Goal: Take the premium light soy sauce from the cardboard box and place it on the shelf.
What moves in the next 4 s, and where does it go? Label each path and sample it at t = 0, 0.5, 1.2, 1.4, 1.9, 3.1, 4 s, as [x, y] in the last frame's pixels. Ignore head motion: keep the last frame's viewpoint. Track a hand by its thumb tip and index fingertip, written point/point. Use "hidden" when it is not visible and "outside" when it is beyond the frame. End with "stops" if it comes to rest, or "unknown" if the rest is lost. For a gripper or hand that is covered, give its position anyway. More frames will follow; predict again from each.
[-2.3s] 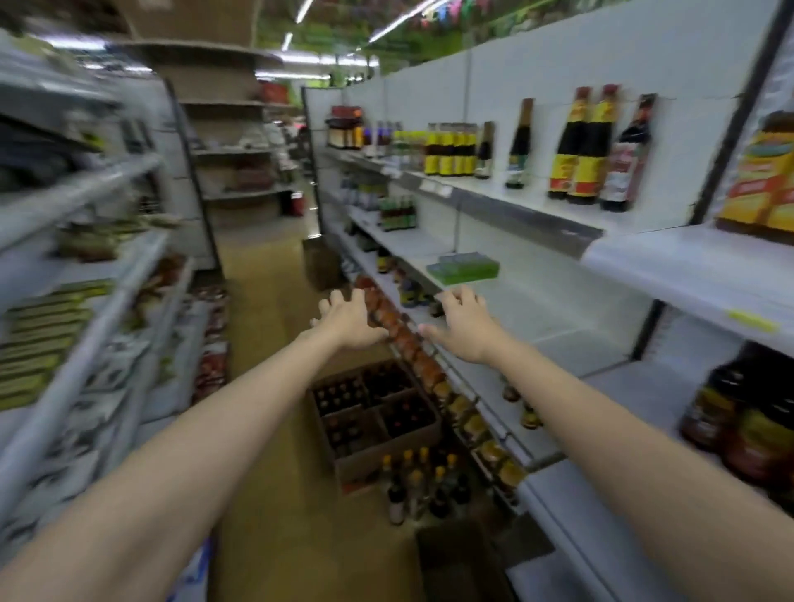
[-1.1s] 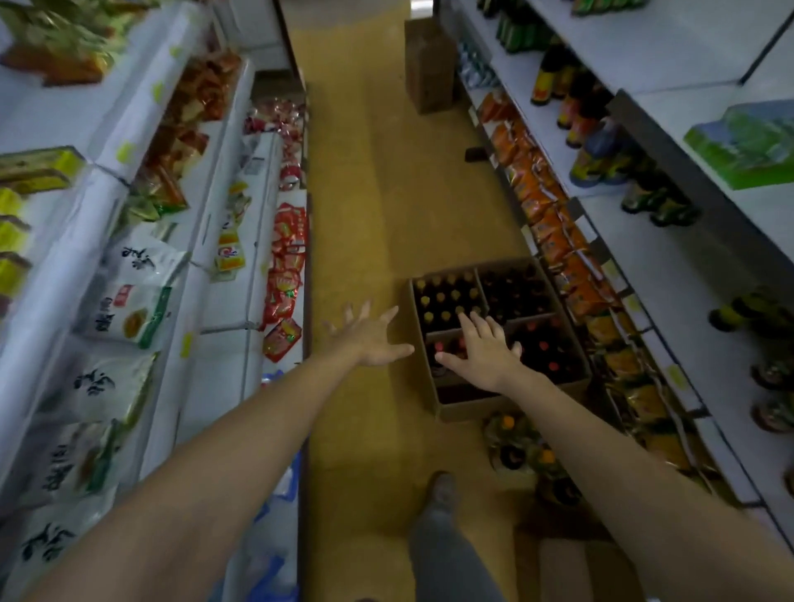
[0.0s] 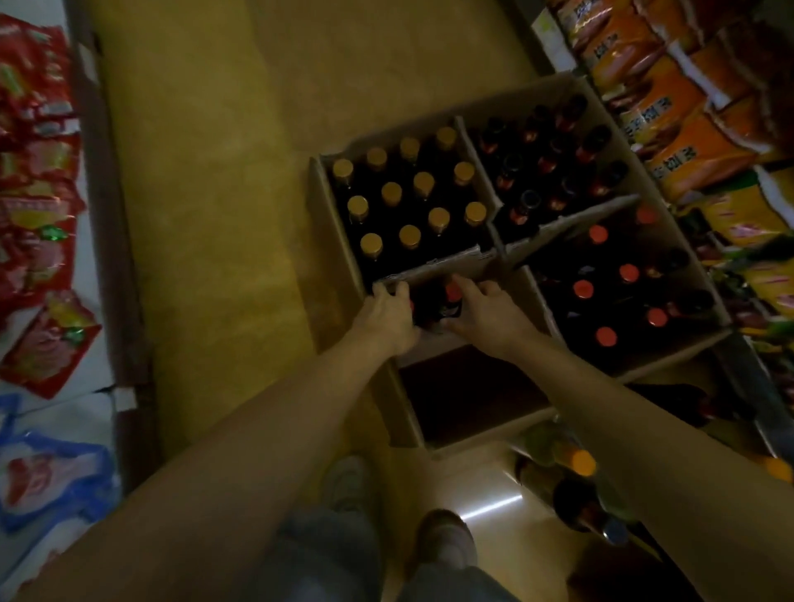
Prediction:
left hand: [418, 326]/[402, 283] [416, 304]/[412, 281] [783, 49]/[686, 7] unknown
right hand: [439, 319]/[454, 272] [443, 299]/[450, 283] outside unknown

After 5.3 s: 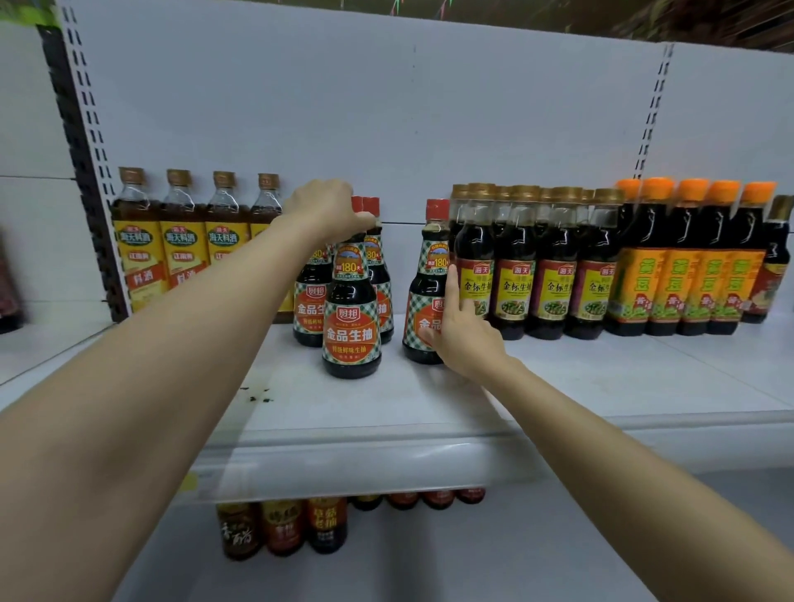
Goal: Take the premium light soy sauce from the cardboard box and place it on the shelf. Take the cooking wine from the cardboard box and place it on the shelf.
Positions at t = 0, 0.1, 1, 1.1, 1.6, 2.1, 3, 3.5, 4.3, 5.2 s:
red-capped light soy sauce bottle: [351, 308] [353, 308] [356, 312] [356, 312] [366, 307] [422, 300] [420, 282] [408, 292] [408, 292] hidden
red-capped light soy sauce bottle: [428, 295] [424, 289] [411, 270] [411, 269] [407, 264] [407, 264] [407, 264] hidden hidden hidden
left hand: [376, 213]/[343, 215] [375, 213]/[344, 214] [370, 212]/[345, 218] [369, 212]/[345, 217] [386, 208]/[359, 216] [417, 243]/[387, 260] [400, 386]/[360, 367] [399, 389]/[363, 366] outside unknown
right hand: [421, 323]/[454, 264] [417, 317]/[450, 262] [407, 294]/[432, 250] [407, 293]/[431, 250] [377, 317]/[394, 314] [401, 329]/[445, 301] [408, 310]/[441, 283] [402, 334]/[430, 294] outside unknown

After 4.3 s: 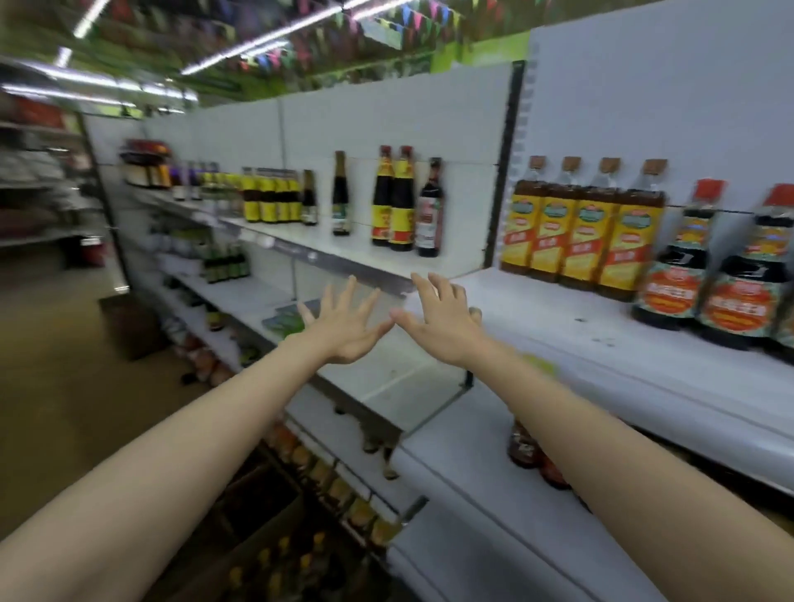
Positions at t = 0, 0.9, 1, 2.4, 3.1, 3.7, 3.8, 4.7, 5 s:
yellow-labelled cooking wine bottle: hidden hidden hidden [143, 469] hidden hidden hidden [134, 456] [121, 400]
yellow-labelled cooking wine bottle: hidden hidden hidden [158, 513] [158, 513] hidden hidden [149, 443] [147, 396]
left hand: [396, 316]/[379, 287] [56, 464]/[35, 451] [53, 451]/[32, 441] [199, 469]/[196, 458] [146, 514]/[140, 509] [145, 530]/[145, 520] [146, 528]/[147, 519] [137, 436]/[136, 434] [128, 380]/[124, 378]
right hand: [392, 306]/[414, 272] [78, 456]/[106, 431] [77, 444]/[101, 423] [211, 471]/[226, 461] [152, 505]/[162, 494] [159, 522]/[159, 513] [155, 523]/[158, 514] [148, 428]/[154, 426] [145, 374]/[154, 371]

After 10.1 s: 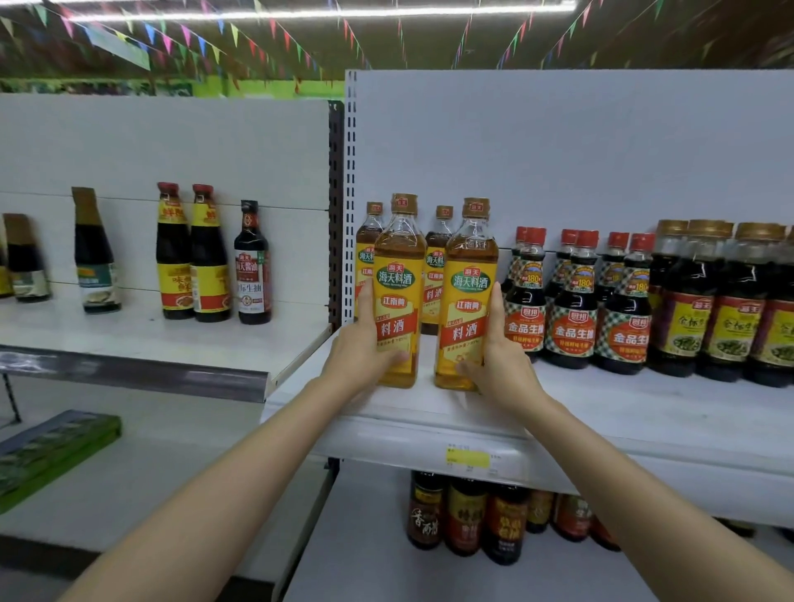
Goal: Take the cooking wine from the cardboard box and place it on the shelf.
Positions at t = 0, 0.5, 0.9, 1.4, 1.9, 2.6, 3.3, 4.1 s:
yellow-labelled cooking wine bottle: [397, 298] [389, 291] [378, 284] [369, 274] [368, 272] [364, 273] [364, 273] hidden
yellow-labelled cooking wine bottle: [466, 302] [436, 293] [420, 285] [406, 277] [404, 275] [400, 275] [400, 275] hidden
left hand: [409, 350]/[369, 274] [398, 339]/[366, 275] [386, 329]/[359, 275] [376, 315]/[353, 273] [374, 312]/[353, 271] [363, 332]/[348, 299] [266, 376]/[237, 323] outside
right hand: [460, 360]/[500, 280] [436, 347]/[467, 278] [422, 331]/[450, 271] [409, 315]/[435, 272] [411, 315]/[430, 278] [400, 333]/[428, 286] [264, 384]/[299, 313] outside

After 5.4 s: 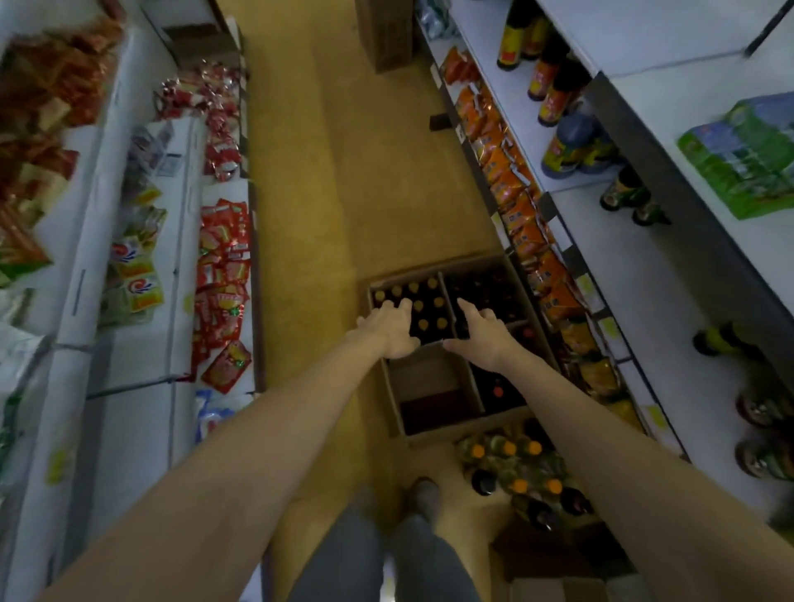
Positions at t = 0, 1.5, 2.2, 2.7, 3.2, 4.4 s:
yellow-labelled cooking wine bottle: hidden hidden [431, 306] [458, 207] outside hidden
yellow-labelled cooking wine bottle: [442, 326] hidden [455, 300] [510, 209] outside hidden
left hand: [419, 340]/[405, 301] [429, 327]/[431, 316] [445, 287]/[448, 276] [488, 146]/[483, 127] unknown
right hand: [440, 338]/[460, 295] [440, 328]/[444, 318] [457, 274]/[465, 272] [526, 139]/[545, 131] unknown

